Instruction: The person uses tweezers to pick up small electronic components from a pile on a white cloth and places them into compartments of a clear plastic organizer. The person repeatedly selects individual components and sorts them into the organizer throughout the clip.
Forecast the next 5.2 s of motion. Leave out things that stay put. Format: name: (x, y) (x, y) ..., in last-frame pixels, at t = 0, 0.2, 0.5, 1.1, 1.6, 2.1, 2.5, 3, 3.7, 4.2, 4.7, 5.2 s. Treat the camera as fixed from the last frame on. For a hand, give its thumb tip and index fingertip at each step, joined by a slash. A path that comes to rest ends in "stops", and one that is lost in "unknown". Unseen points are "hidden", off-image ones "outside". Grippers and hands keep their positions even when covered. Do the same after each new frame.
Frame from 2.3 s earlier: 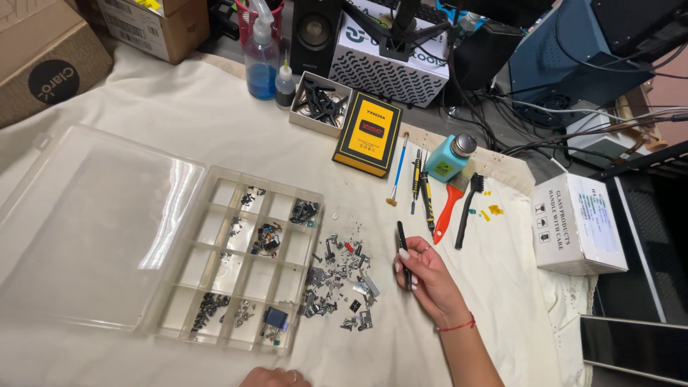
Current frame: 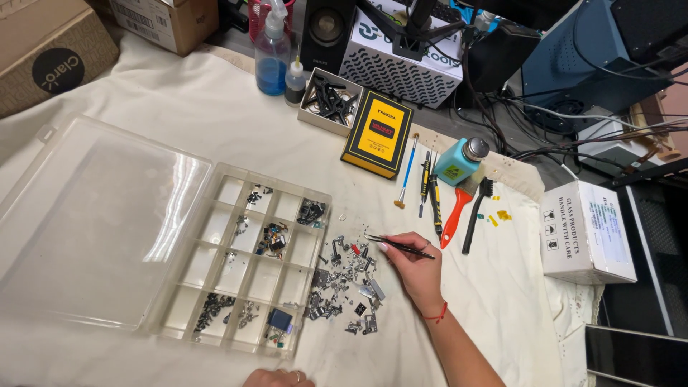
black tweezers: (403, 247) (403, 246) (404, 246) (406, 247) (400, 252) (304, 262) (224, 260) (211, 255) (311, 240) (416, 252) (407, 245) (404, 243)
right hand: (382, 245)/(387, 240) (383, 246)/(387, 240) (383, 246)/(387, 239) (384, 245)/(389, 240) (377, 251)/(382, 245) (283, 269)/(285, 261) (200, 271)/(200, 262) (186, 268)/(187, 260) (285, 246)/(288, 232) (395, 252)/(399, 243) (385, 246)/(389, 237) (384, 241)/(388, 236)

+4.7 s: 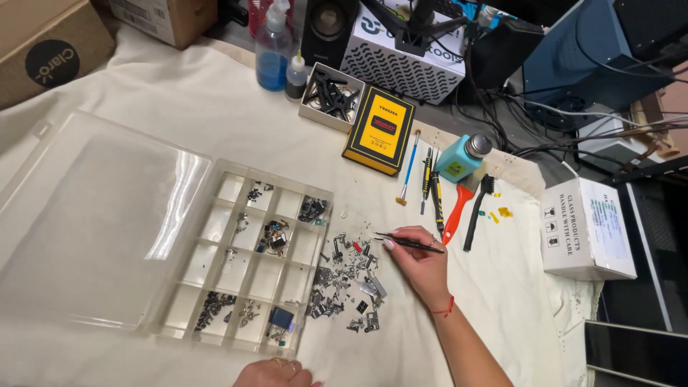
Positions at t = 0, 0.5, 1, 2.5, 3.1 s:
black tweezers: (411, 243) (407, 241) (406, 240) (291, 251) (224, 257)
left hand: (321, 381)/outside (327, 379)/outside (327, 377)/outside (323, 384)/(307, 383) (323, 384)/(320, 377)
right hand: (388, 243)/(392, 235) (387, 239)/(391, 234) (386, 239)/(390, 234) (264, 258)/(268, 251) (201, 265)/(205, 258)

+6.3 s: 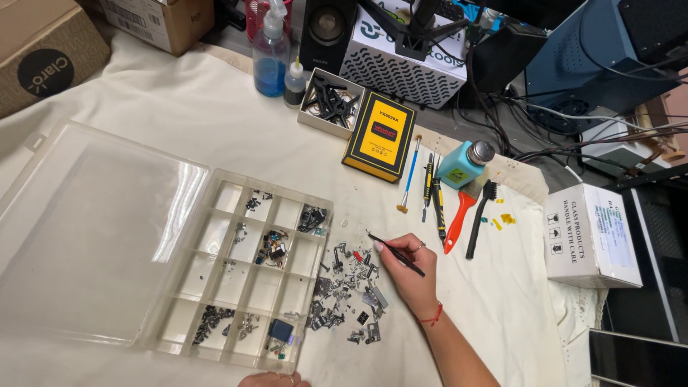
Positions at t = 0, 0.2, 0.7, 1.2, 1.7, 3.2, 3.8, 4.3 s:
black tweezers: (398, 255) (397, 255) (396, 253) (396, 256) (402, 251) (414, 279) (420, 275) (419, 281)
right hand: (379, 245)/(385, 249) (378, 246)/(385, 249) (377, 247)/(385, 249) (377, 249)/(385, 249) (381, 248)/(384, 237) (393, 282)/(397, 272) stops

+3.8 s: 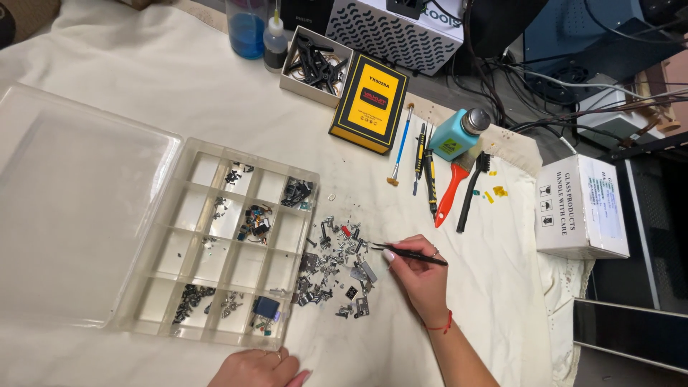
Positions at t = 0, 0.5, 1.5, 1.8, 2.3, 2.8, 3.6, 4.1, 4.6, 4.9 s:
black tweezers: (411, 254) (409, 259) (418, 256) (419, 255) (414, 260) (317, 258) (273, 275) (251, 309) (251, 309) (258, 301)
small silver metal bracket: (365, 245) (371, 250) (376, 243) (377, 241) (364, 243) (250, 254) (208, 289) (201, 323) (203, 324) (205, 318)
left hand: (307, 369)/(282, 374) (309, 369)/(284, 374) (309, 368)/(284, 373) (309, 367)/(285, 371) (310, 372)/(285, 376) (312, 377)/(294, 376) (311, 379)/(297, 373) (309, 382)/(296, 376) stops
right hand: (388, 255)/(392, 249) (387, 258)/(392, 253) (398, 252)/(401, 251) (399, 251)/(402, 250) (389, 256)/(396, 254) (288, 260)/(295, 254) (244, 285)/(247, 282) (226, 320)/(231, 320) (225, 322)/(232, 319) (233, 312)/(238, 311)

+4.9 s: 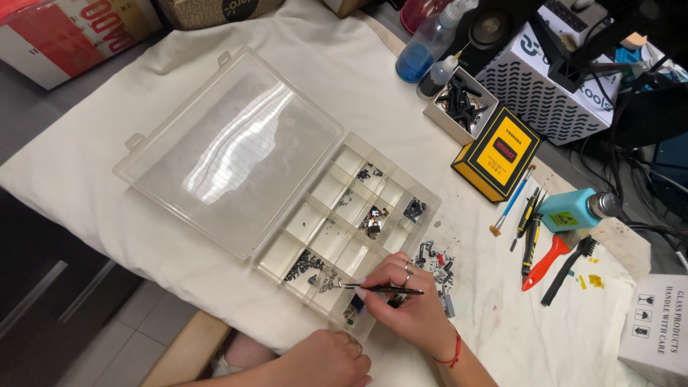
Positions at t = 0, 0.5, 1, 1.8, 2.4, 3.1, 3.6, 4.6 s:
black tweezers: (385, 289) (368, 297) (384, 295) (500, 311) (473, 345) (462, 342) (461, 345) (470, 352)
right hand: (359, 290)/(366, 290) (345, 297)/(347, 298) (358, 295)/(362, 293) (476, 301)/(482, 297) (448, 335)/(455, 322) (440, 330)/(449, 325) (440, 330)/(450, 328) (448, 335)/(459, 330)

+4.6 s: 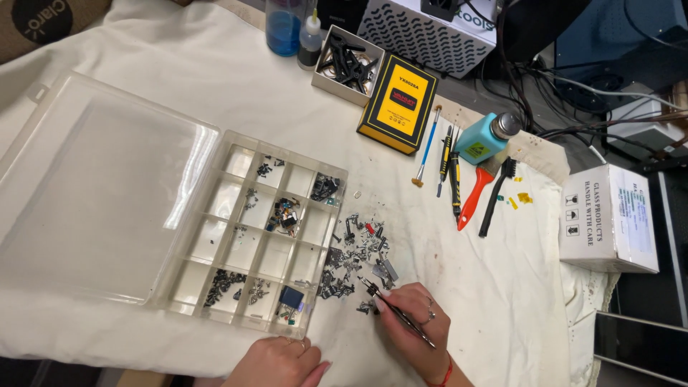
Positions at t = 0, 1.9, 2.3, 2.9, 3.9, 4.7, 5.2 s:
black tweezers: (400, 315) (361, 270) (441, 264) (443, 258) (429, 259) (404, 281) (404, 280)
right hand: (378, 306)/(384, 298) (332, 258)/(342, 247) (418, 253)/(424, 246) (419, 256)/(421, 248) (406, 261)/(410, 251) (382, 279)/(392, 277) (383, 277)/(391, 276)

